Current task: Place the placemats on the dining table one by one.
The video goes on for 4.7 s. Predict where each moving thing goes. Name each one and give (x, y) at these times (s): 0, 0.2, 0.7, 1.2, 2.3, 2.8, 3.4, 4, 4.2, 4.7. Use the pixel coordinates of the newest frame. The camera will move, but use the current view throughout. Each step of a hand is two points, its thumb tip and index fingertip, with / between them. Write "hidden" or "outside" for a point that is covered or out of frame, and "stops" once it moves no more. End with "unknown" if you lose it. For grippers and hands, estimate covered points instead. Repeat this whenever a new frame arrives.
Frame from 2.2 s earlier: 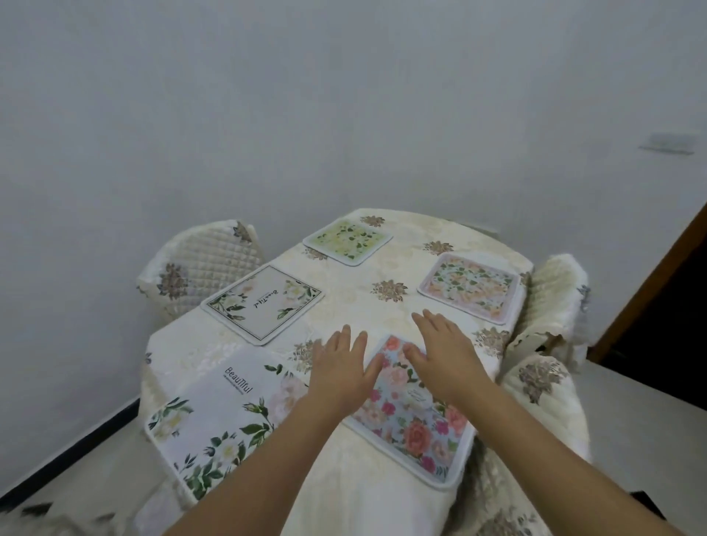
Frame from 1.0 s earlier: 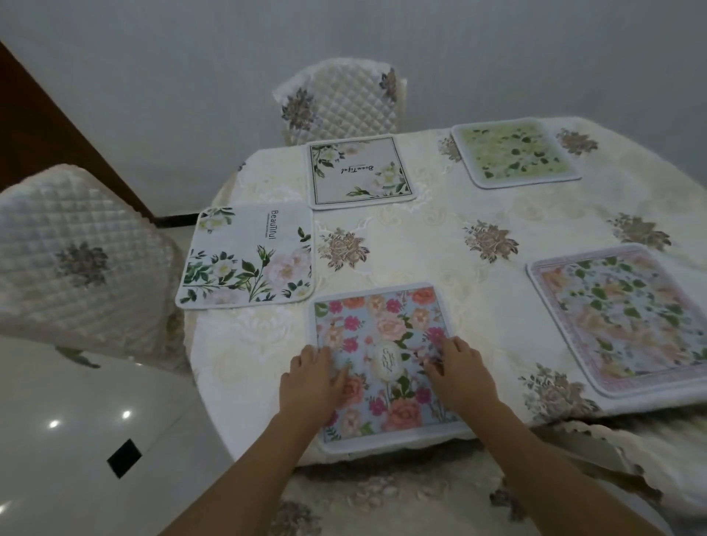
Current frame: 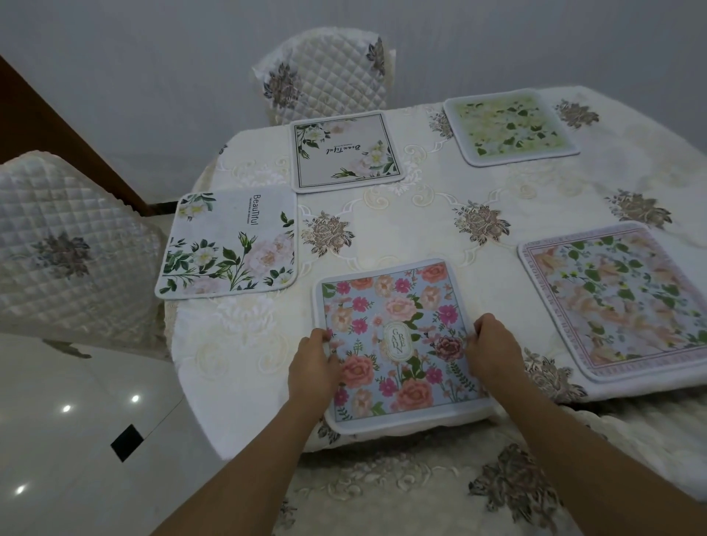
blue placemat with pink roses: (398, 340) (396, 342) (396, 343) (410, 328) stops
white floral placemat with black border: (346, 150) (346, 150) (346, 150) (346, 150) (346, 150) (338, 153) (344, 162) (361, 151) (357, 150) (356, 146)
left hand: (335, 349)/(330, 334) (334, 352)/(328, 335) (329, 339)/(317, 324) (261, 274)/(256, 251) (221, 166)/(223, 150) (296, 143)/(297, 135) (304, 158)/(306, 148) (321, 160)/(325, 149) (316, 165)/(320, 154) (273, 183)/(279, 176)
right hand: (473, 332)/(476, 335) (467, 338)/(471, 330) (443, 330)/(455, 307) (336, 275)/(358, 242) (278, 170)/(302, 150) (349, 146)/(366, 141) (387, 159)/(397, 149) (416, 150)/(417, 147) (392, 158)/(405, 150) (303, 185)/(313, 180)

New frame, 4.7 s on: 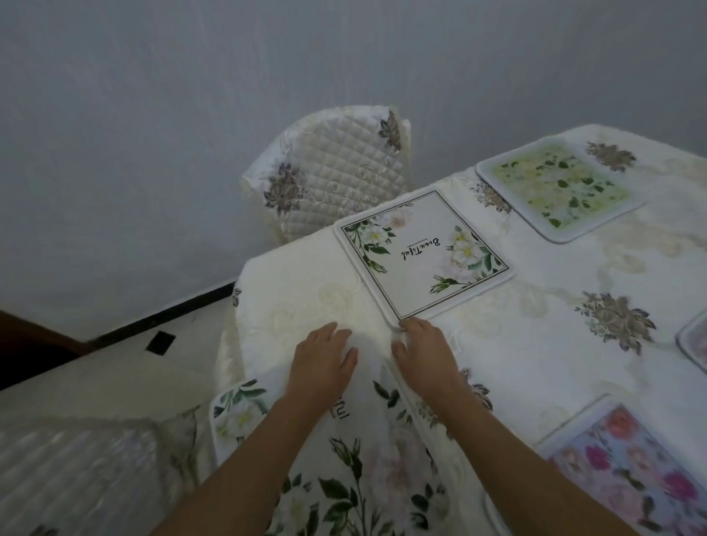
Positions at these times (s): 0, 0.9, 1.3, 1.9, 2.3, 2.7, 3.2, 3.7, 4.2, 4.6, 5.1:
white placemat with green leaves and flowers: (337, 453) (354, 407) (360, 415) (359, 425) (362, 440) (359, 449) (350, 461) (343, 471) outside stops
left hand: (352, 346)/(347, 327) (285, 471)/(276, 446) (294, 467)/(287, 438) (302, 482)/(290, 450) (307, 498)/(292, 463) (314, 491)/(297, 445) (321, 412)/(319, 379) (303, 408)/(303, 376) outside/(302, 533) outside outside
right hand: (397, 339)/(399, 323) (425, 414)/(424, 418) (429, 412)/(428, 410) (431, 416)/(432, 411) (437, 423)/(433, 421) (430, 426)/(430, 396) (343, 398)/(341, 369) (374, 383)/(375, 350) (428, 501)/(426, 466) outside outside

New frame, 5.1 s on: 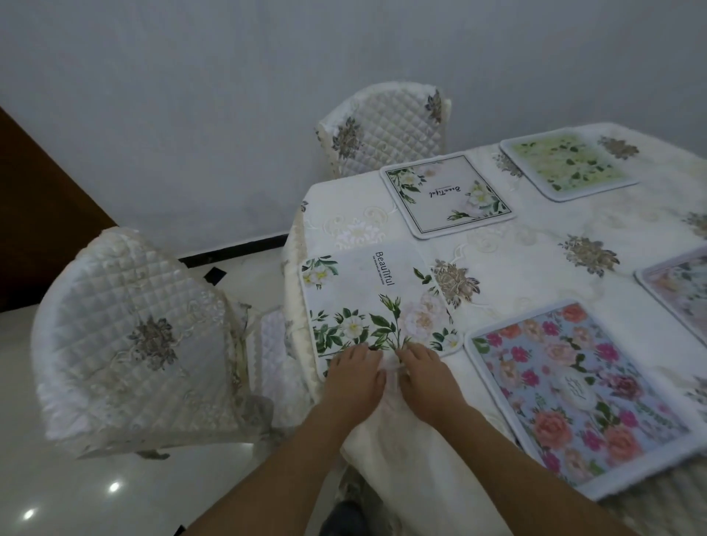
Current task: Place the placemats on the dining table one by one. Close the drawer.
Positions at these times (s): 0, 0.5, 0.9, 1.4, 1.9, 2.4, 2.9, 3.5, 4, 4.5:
left hand: (382, 362)/(379, 348) (438, 286)/(420, 248) (573, 264)/(545, 202) outside unknown
right hand: (404, 368)/(397, 346) (483, 298)/(499, 259) (656, 290)/(697, 236) outside unknown

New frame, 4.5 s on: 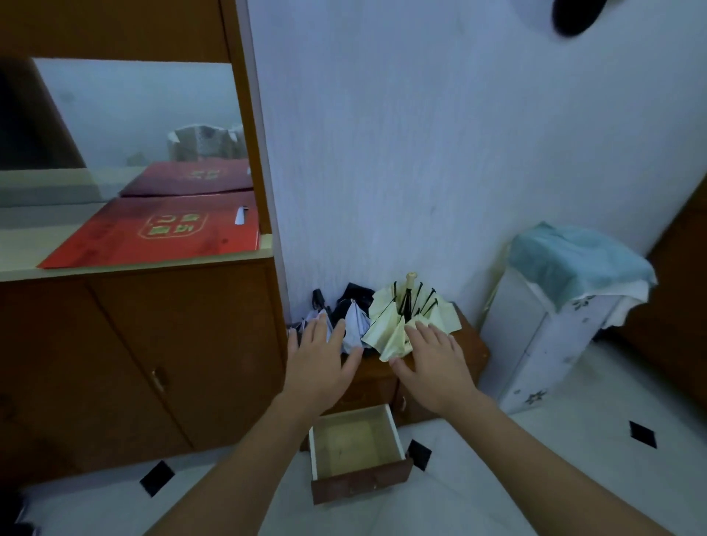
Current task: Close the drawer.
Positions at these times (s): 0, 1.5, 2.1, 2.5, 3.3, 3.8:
left hand: (359, 342)/(343, 313) (341, 350)/(327, 333) (350, 404)/(333, 388) (356, 449)/(341, 433) (349, 459)/(341, 443) (356, 469)/(350, 450)
right hand: (393, 351)/(407, 320) (362, 349)/(371, 329) (372, 404)/(377, 383) (382, 448)/(387, 434) (367, 454)/(373, 438) (360, 465)/(363, 448)

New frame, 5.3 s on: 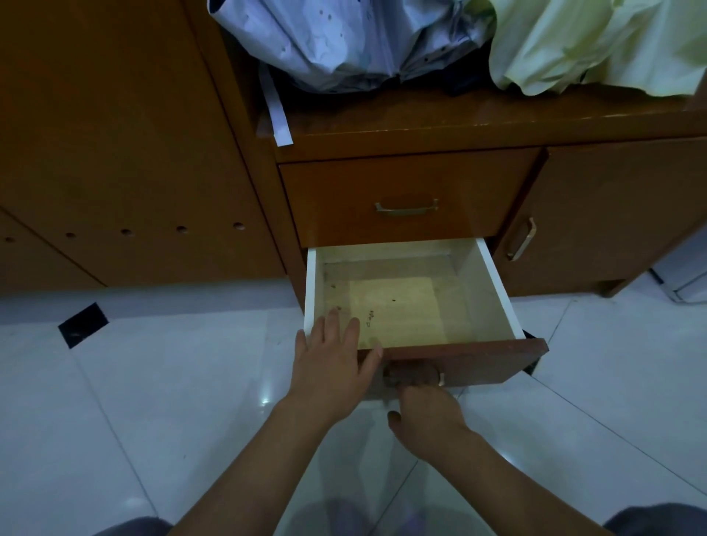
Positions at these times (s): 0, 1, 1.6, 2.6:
wooden drawer with pale interior: (411, 312) (407, 295) (402, 280) (401, 270)
left hand: (376, 345)/(356, 315) (382, 327)/(362, 298) (359, 286)/(345, 261) (349, 280)/(333, 256)
right hand: (390, 403)/(396, 385) (375, 362)/(379, 324) (375, 312)/(375, 294) (375, 290)/(380, 267)

